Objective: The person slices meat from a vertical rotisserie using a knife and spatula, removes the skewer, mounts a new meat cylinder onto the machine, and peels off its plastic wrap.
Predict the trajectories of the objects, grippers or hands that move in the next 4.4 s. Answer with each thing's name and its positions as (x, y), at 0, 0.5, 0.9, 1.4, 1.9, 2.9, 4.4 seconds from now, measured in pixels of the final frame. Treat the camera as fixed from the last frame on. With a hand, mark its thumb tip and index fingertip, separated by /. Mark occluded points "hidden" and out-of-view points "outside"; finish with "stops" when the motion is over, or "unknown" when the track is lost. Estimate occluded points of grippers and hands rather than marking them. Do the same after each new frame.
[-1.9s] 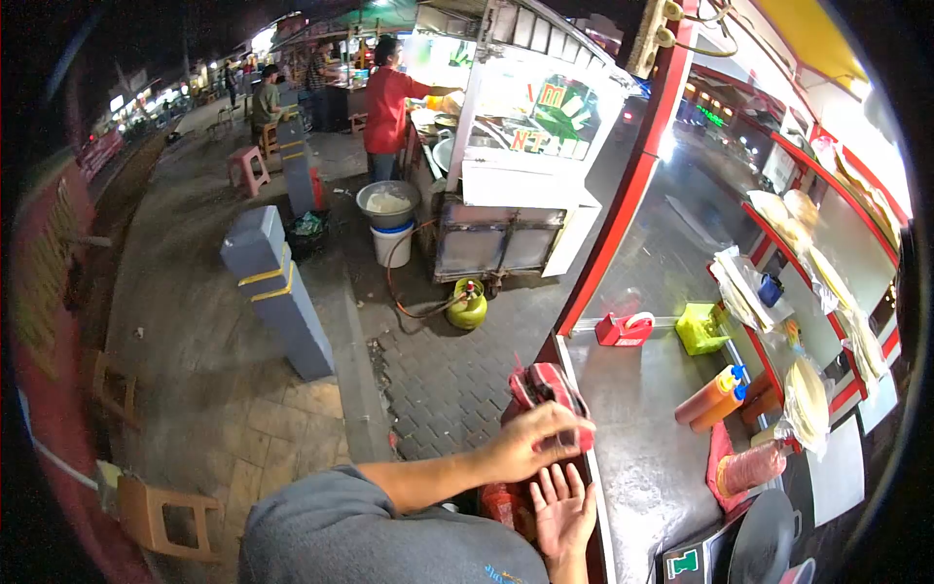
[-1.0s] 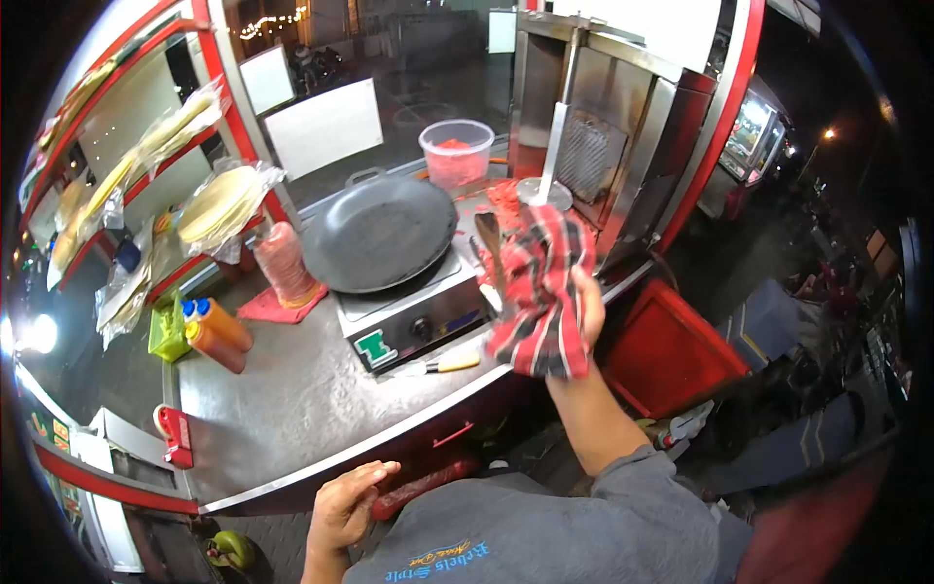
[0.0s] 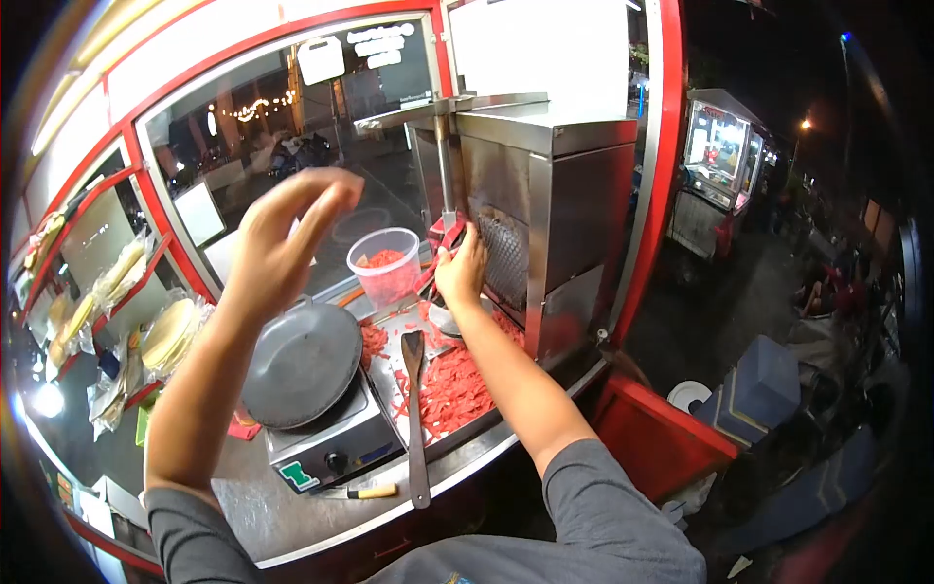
red and black plaid cloth: (445, 241) (456, 233) (454, 231) (430, 186) (436, 215) (629, 380) (596, 566)
square metal skewer sleeve with disc: (451, 270) (451, 264) (451, 262) (443, 209) (453, 229) (617, 367) (598, 567)
metal rotisserie rod with round base: (447, 197) (447, 197) (447, 197) (445, 223) (451, 279) (473, 368) (500, 359)
metal rotisserie latch arm: (423, 111) (406, 117) (405, 113) (413, 90) (393, 125) hidden hidden
left hand: (340, 195)/(352, 192) (481, 92)/(455, 95) (430, 68)/(410, 72) (372, 104)/(363, 98) (331, 156)/(334, 107) (293, 570)/(296, 556) (381, 541)/(391, 526)
right hand: (444, 250)/(470, 223) (444, 250)/(469, 221) (445, 249)/(471, 220) (432, 185)/(458, 156) (440, 191)/(479, 143) (663, 385)/(698, 371) (597, 564)/(616, 568)

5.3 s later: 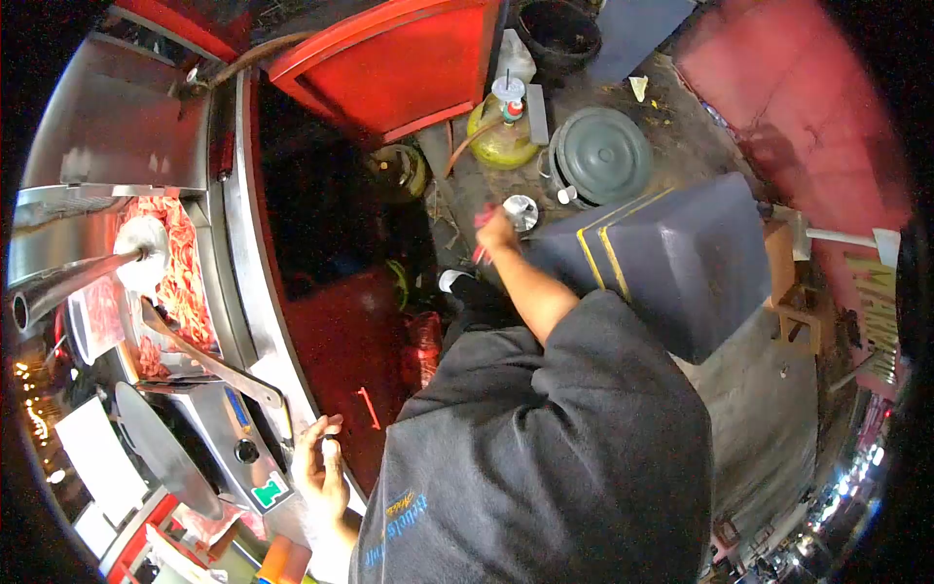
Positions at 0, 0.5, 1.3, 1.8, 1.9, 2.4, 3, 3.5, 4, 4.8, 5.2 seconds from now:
red and black plaid cloth: (483, 226) (342, 497) (370, 542) (371, 549) (371, 549) (376, 560) stops
pink cloth: (254, 515) (254, 515) (254, 515) (254, 515) (279, 507) (325, 509) (334, 497) (340, 506) stops
plastic-wrapped meat cylinder: (209, 524) (209, 524) (220, 521) (247, 548) (265, 555) (321, 565) (316, 573) (329, 563) (306, 544) (322, 564) (299, 538)
left hand: (331, 442)/(323, 420) (358, 500)/(311, 479) (372, 562)/(372, 563) (371, 567)/(373, 567) (371, 567)/(372, 567) (381, 571)/(369, 574) stops
right hand: (480, 229)/(492, 214) (350, 484)/(319, 484) (196, 544)/(183, 526) (229, 567)/(215, 558) (245, 574)/(231, 567) outside outside outside (295, 576)/(264, 563) outside (260, 572)/(256, 561)

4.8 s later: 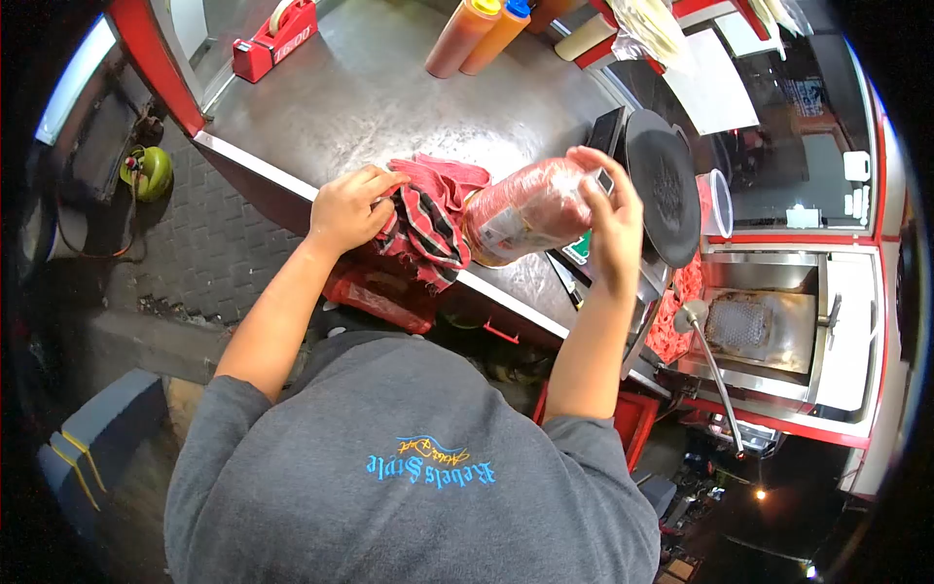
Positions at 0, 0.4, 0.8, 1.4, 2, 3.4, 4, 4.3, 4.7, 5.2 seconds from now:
red and black plaid cloth: (423, 229) (422, 228) (386, 178) (469, 204) (594, 341) (510, 217) (510, 215) (518, 218) (521, 221) (533, 243)
plastic-wrapped meat cylinder: (528, 210) (553, 219) (561, 236) (562, 251) (654, 289) (734, 494) (737, 485) (738, 446) (726, 379) (727, 333)
metal rotisserie rod with round base: (718, 380) (718, 380) (718, 380) (718, 380) (718, 380) (718, 380) (718, 380) (715, 369) (706, 368) (741, 334)
left hand: (388, 198)/(403, 180) (385, 199)/(403, 179) (361, 143)/(375, 126) (496, 192)/(501, 200) (631, 322)/(635, 293) (520, 253)/(539, 246) (518, 254)/(536, 245) (523, 262)/(550, 237) (523, 265)/(545, 233) (745, 321)/(738, 281)
right hand: (579, 182)/(578, 156) (641, 209)/(626, 193) (649, 271)/(635, 241) (579, 310)/(636, 292) (698, 366)/(697, 324) (737, 525)/(733, 532) (745, 512)/(738, 526) (748, 466)/(745, 489) (737, 385)/(736, 426) (738, 335)/(752, 368)

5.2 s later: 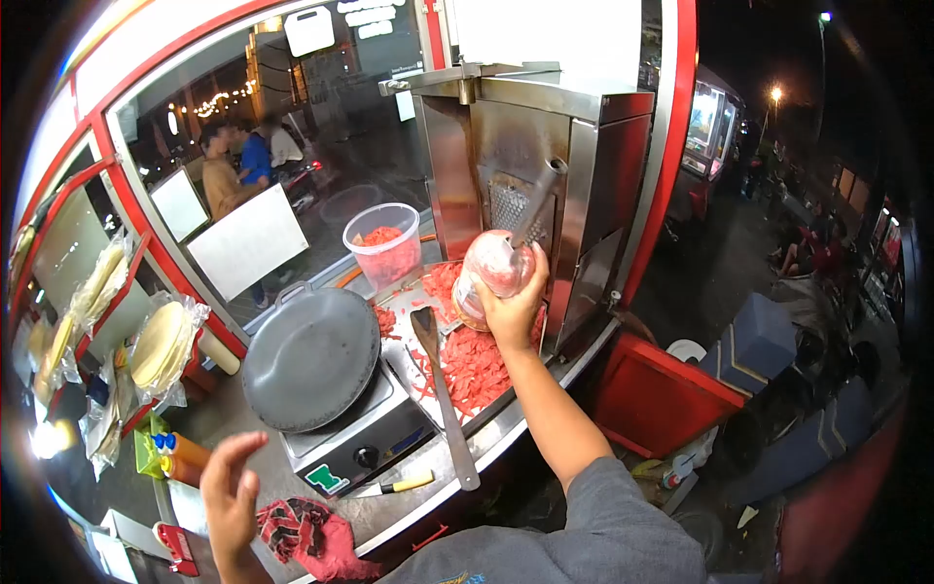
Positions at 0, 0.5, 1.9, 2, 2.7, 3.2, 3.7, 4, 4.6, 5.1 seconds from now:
red and black plaid cloth: (292, 527) (292, 527) (292, 527) (292, 527) (287, 526) (283, 525) (360, 580) (482, 544) (681, 389) (668, 405)
plastic-wrapped meat cylinder: (492, 277) (476, 252) stops
metal rotisserie rod with round base: (522, 226) (477, 176) (468, 161) stops
metal rotisserie latch arm: (438, 77) (439, 75) (499, 66) (486, 65) (437, 76) (437, 76) (437, 76) (437, 76) hidden hidden
left hand: (257, 475)/(252, 440) (399, 88)/(385, 87) (470, 61)/(504, 58) (471, 56)/(493, 52) unknown
right hand: (477, 279)/(538, 246) (459, 236)/(508, 200) (499, 386)/(496, 371) (518, 435)/(514, 423) unknown

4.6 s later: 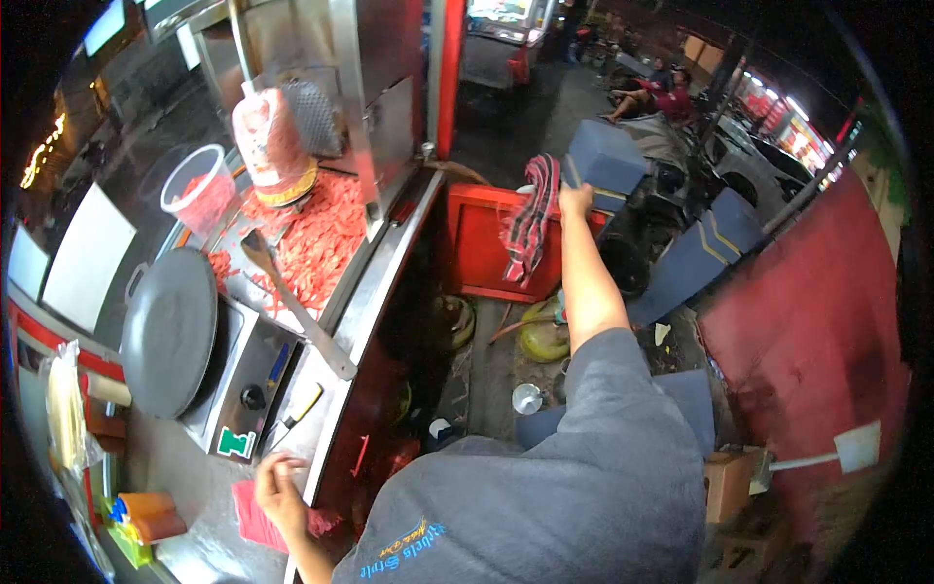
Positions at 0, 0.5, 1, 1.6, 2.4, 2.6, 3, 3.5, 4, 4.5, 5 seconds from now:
pink cloth: (263, 515) (280, 516) (314, 539) (302, 554) (432, 403) (500, 269) (506, 221) (504, 215) (512, 210) stops
yellow-handled knife: (289, 422) (289, 422) (289, 422) (289, 422) (289, 422) (289, 422) (289, 422) (289, 422) (289, 422) (316, 440) (369, 228)
left hand: (287, 467)/(283, 453) (260, 517)/(252, 519) (312, 558)/(287, 547) outside (403, 489)/(409, 472) (394, 447)/(395, 430) (390, 399)/(386, 385) (343, 458)/(337, 444) (371, 526)/(377, 521) (373, 547)/(386, 522) (350, 436)/(356, 409)
right hand: (559, 183)/(575, 185) (396, 453)/(394, 451) (309, 539)/(301, 532) (276, 539)/(279, 544) (427, 346)/(413, 315) (528, 201)/(534, 182) (501, 182)/(511, 171) (497, 172)/(505, 161) (303, 429)/(285, 417) (331, 439)/(319, 434) (368, 248)/(370, 231)

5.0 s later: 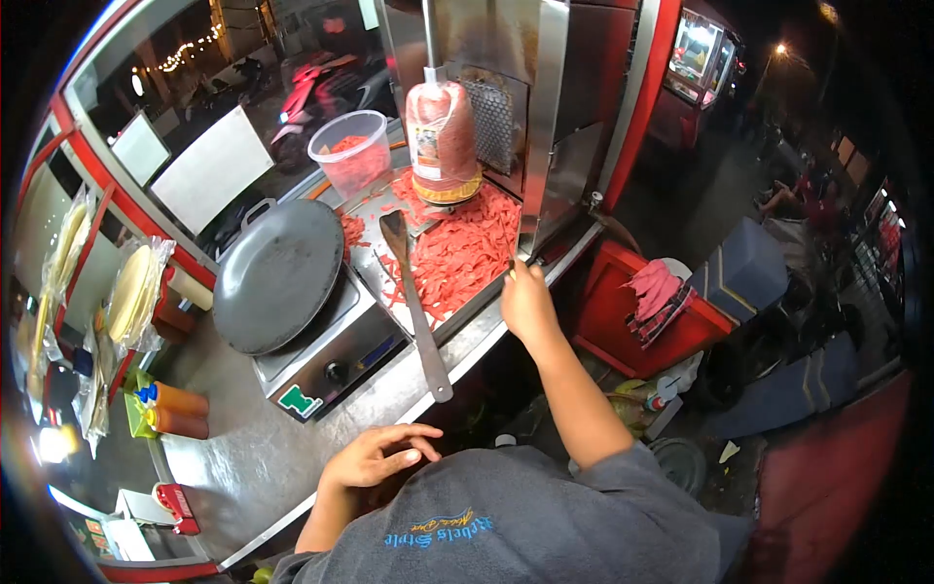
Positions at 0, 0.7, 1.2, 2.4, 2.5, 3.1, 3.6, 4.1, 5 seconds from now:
yellow-handled knife: (515, 258) (507, 255) (509, 247) (425, 239) (407, 230) (426, 254) (495, 292) (481, 258) (523, 243)
long wooden spatula: (414, 305) (414, 305) (414, 305) (361, 289) (348, 289) (326, 336) (327, 346) (374, 318) (420, 285)
left hand: (420, 458)/(437, 435) (397, 473)/(403, 453) (408, 472)/(419, 452) (401, 398)/(390, 367) (396, 401)/(389, 383) (380, 456)/(371, 436) (352, 474)/(352, 454) (381, 430)/(380, 400) (436, 342)/(409, 332)
right hand: (510, 281)/(517, 264) (505, 266)/(504, 255) (510, 261)/(515, 261) (434, 248)/(432, 230) (419, 239)/(418, 227) (437, 250)/(432, 244) (509, 300)/(495, 285) (491, 258)/(486, 248) (539, 241)/(530, 222)

